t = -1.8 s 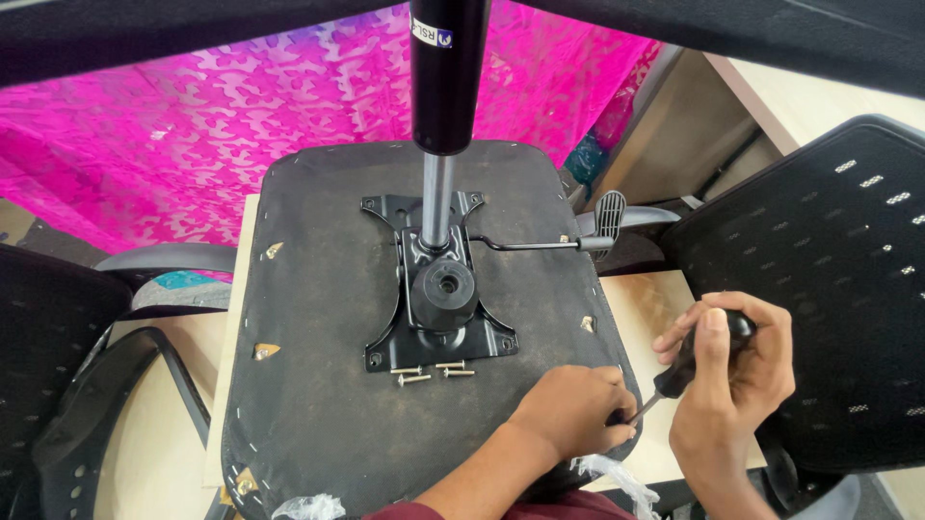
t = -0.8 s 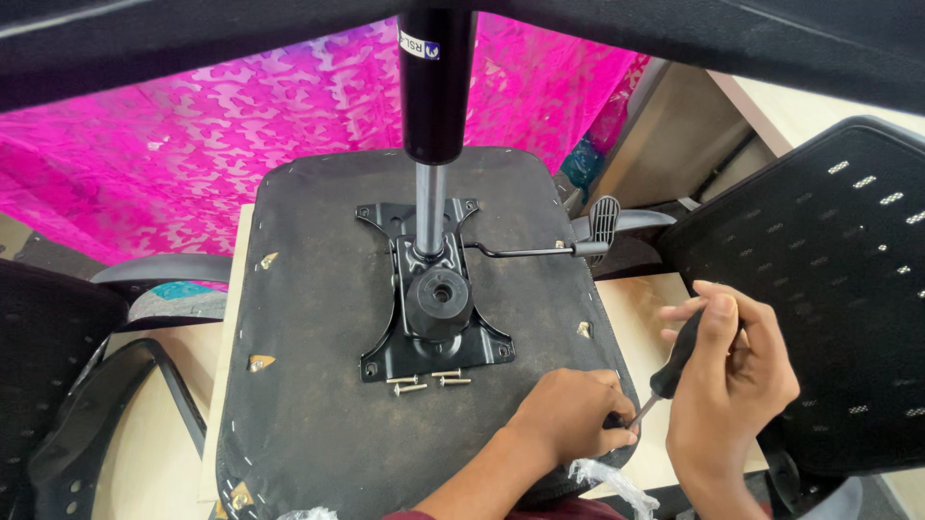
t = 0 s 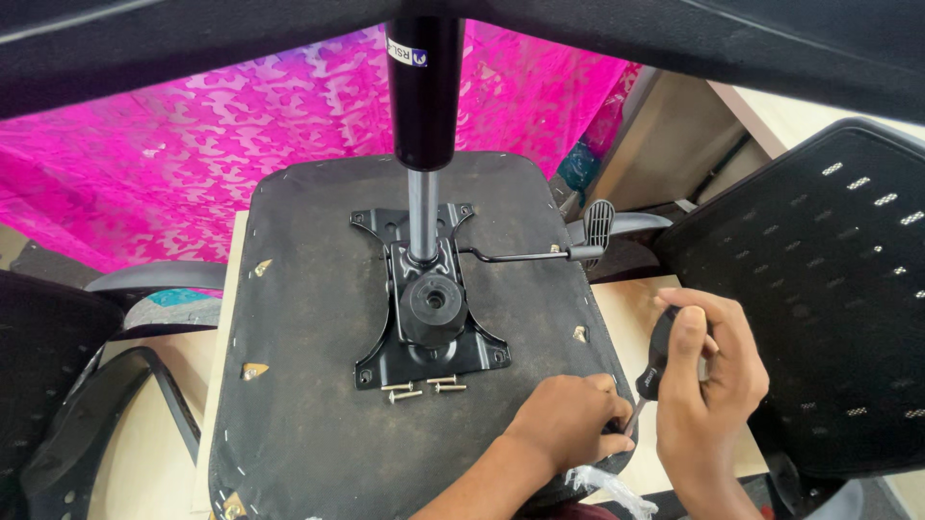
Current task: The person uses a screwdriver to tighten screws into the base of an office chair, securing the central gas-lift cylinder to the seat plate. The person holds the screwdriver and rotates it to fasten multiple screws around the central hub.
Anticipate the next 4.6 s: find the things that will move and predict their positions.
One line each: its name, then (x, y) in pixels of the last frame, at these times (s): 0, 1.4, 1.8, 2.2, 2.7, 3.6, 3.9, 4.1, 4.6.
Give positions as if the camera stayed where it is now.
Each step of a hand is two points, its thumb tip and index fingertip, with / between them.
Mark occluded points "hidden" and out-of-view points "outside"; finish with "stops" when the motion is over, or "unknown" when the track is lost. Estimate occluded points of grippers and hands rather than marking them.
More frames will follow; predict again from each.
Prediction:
black-handled screwdriver: (655, 370) (666, 354) (661, 353) stops
left hand: (630, 450)/(621, 430) (678, 383)/(670, 315) (673, 382)/(665, 315) (674, 383)/(665, 312) (670, 386)/(661, 316) (671, 379)/(656, 310) (673, 383)/(664, 315) (669, 382)/(659, 313) (664, 381)/(660, 310)
right hand: (684, 307)/(669, 299) (697, 317)/(697, 294) (677, 306)/(688, 282) (662, 308)/(680, 287) (666, 302)/(689, 269) (661, 308)/(677, 280) (692, 311)/(677, 283) (666, 304)/(676, 277) (666, 305)/(679, 268)

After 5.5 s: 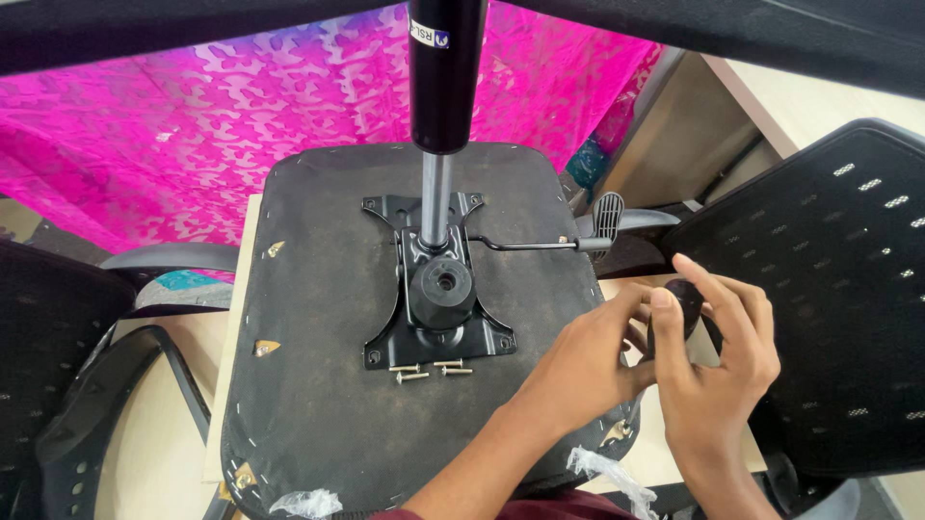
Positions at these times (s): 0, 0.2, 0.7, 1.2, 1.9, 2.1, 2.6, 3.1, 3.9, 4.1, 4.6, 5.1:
right hand: (665, 292)/(680, 259) (688, 294)/(675, 268) (681, 293)/(676, 269) (688, 291)/(678, 277) (701, 287)/(701, 259) (699, 277)/(687, 266) (684, 295)/(694, 274) (680, 294)/(696, 268) (714, 293)/(705, 266) (675, 296)/(699, 266) (675, 288)/(706, 253) (679, 290)/(701, 255)

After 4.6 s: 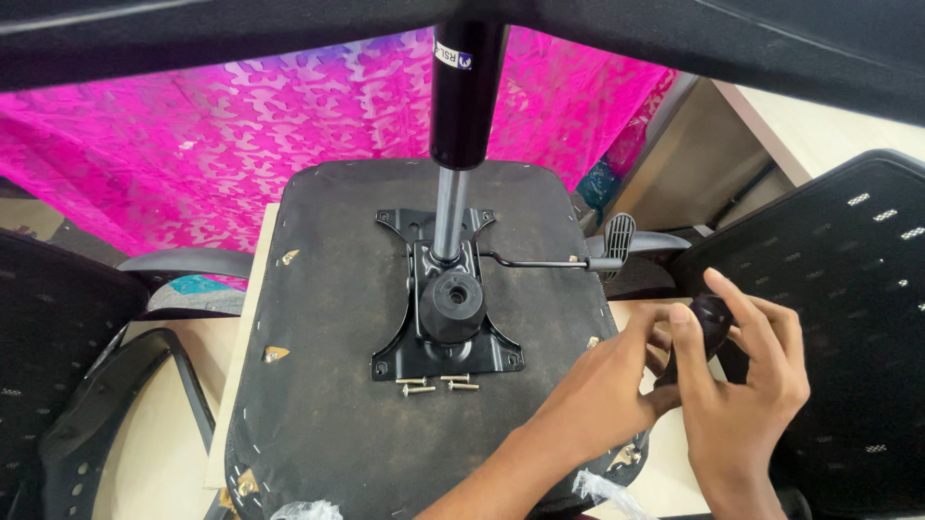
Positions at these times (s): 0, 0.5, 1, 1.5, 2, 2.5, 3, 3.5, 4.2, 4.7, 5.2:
left hand: (686, 393)/(678, 311) (691, 393)/(683, 313) (688, 390)/(687, 315) (691, 394)/(692, 310) (693, 393)/(694, 320) (693, 392)/(677, 326) (693, 398)/(682, 332) (693, 393)/(686, 329) (696, 388)/(683, 311) (697, 393)/(684, 317) (698, 395)/(688, 331)
right hand: (683, 309)/(714, 275) (686, 311)/(709, 277) (695, 310)/(719, 270) (712, 319)/(726, 282) (719, 323)/(726, 283) (715, 321)/(712, 288) (724, 315)/(720, 280) (727, 318)/(720, 287) (696, 310)/(711, 279) (699, 317)/(716, 281) (696, 321)/(722, 288)

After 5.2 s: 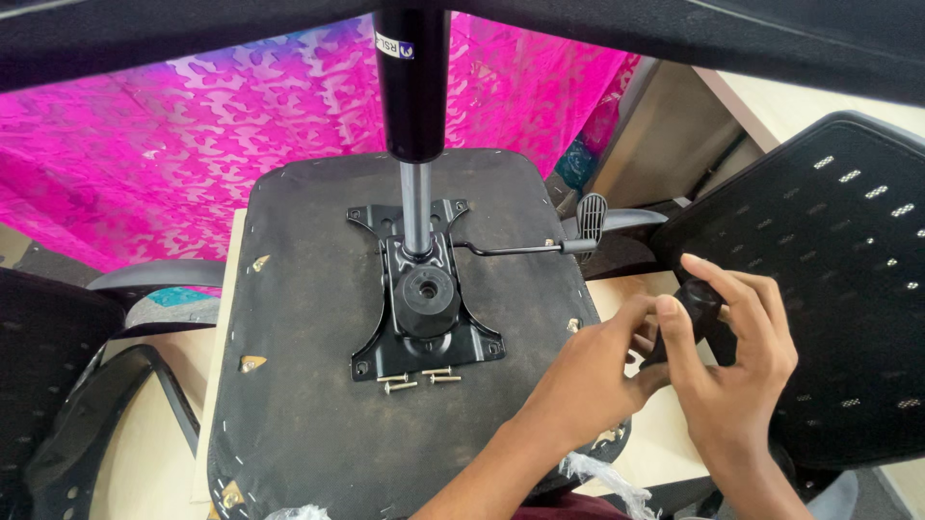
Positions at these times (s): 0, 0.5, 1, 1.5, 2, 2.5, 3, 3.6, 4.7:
left hand: (676, 374)/(664, 311) (676, 371)/(657, 309) (675, 375)/(653, 318) (675, 377)/(661, 312) (681, 380)/(661, 323) (679, 386)/(658, 341) (680, 379)/(653, 336) (687, 378)/(653, 338) (683, 374)/(650, 327)

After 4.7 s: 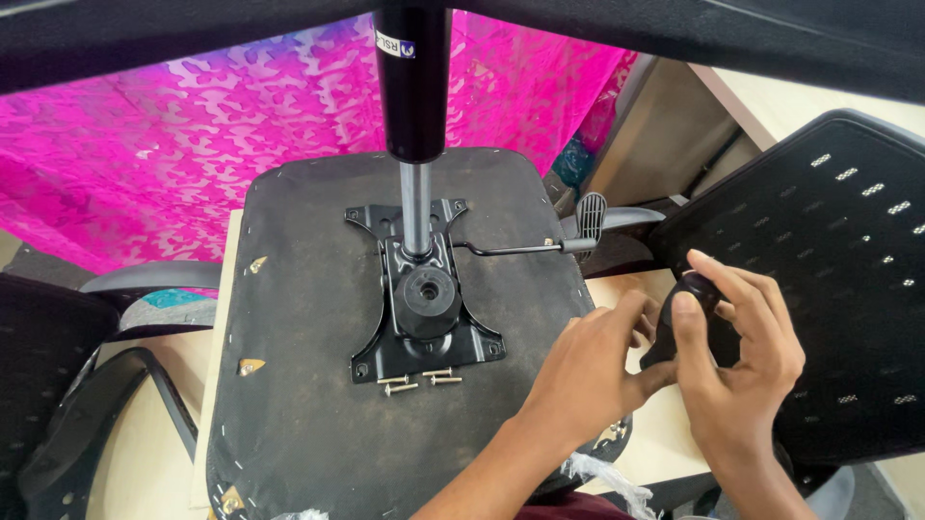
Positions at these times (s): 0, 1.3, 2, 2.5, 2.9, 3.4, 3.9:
black-handled screwdriver: (666, 338) (674, 340) (673, 346) (678, 353) (691, 351) (696, 317) (647, 279)
silver screw: (611, 430) (611, 430) (615, 426) (617, 424) (623, 424) (582, 377) (427, 398)
left hand: (687, 370)/(654, 323) (687, 378)/(672, 334) (690, 387)/(667, 330) (643, 452)/(639, 394) (630, 447)/(622, 419) (600, 414)/(573, 395) (437, 407)/(434, 384)
right hand: (683, 291)/(696, 253) (704, 302)/(707, 265) (693, 295)/(701, 263) (704, 291)/(713, 257) (735, 283)/(741, 256) (779, 257)/(795, 228) (678, 242)/(698, 230)

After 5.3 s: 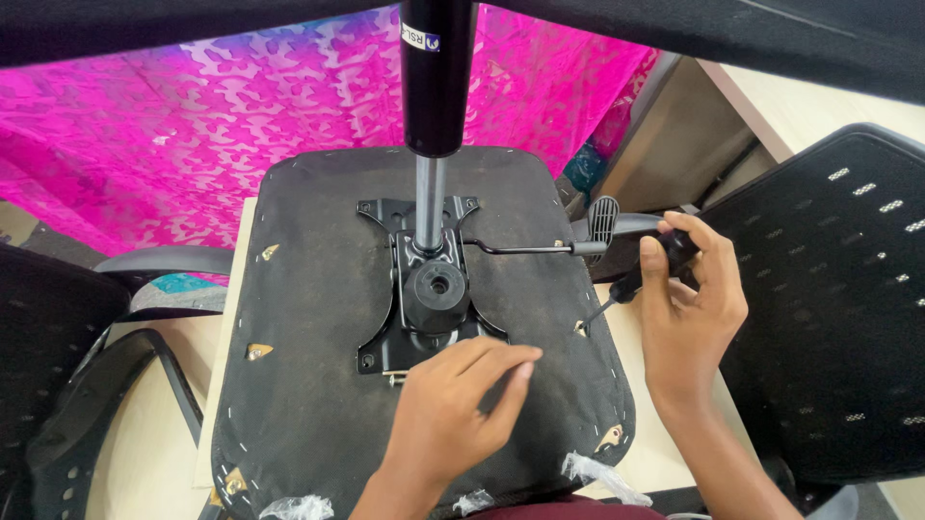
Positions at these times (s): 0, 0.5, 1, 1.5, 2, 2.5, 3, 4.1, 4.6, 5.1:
black-handled screwdriver: (634, 282) (631, 275) (645, 262) (628, 257) (628, 265) (628, 270) (622, 263) (633, 257) stops
left hand: (521, 371)/(529, 354) (628, 290)/(629, 253) (641, 272)/(651, 229) (642, 274)/(641, 210) (643, 277)/(640, 222) (649, 279)/(637, 233) (647, 275)/(629, 236) (643, 277)/(640, 225) stops
right hand: (646, 244)/(667, 218) (653, 251)/(662, 225) (660, 237)/(665, 208) (640, 236)/(653, 201) (651, 233)/(662, 199) (649, 235)/(668, 204) (640, 233)/(660, 200) (653, 241)/(674, 188) (650, 232)/(661, 191) (655, 233)/(661, 191)

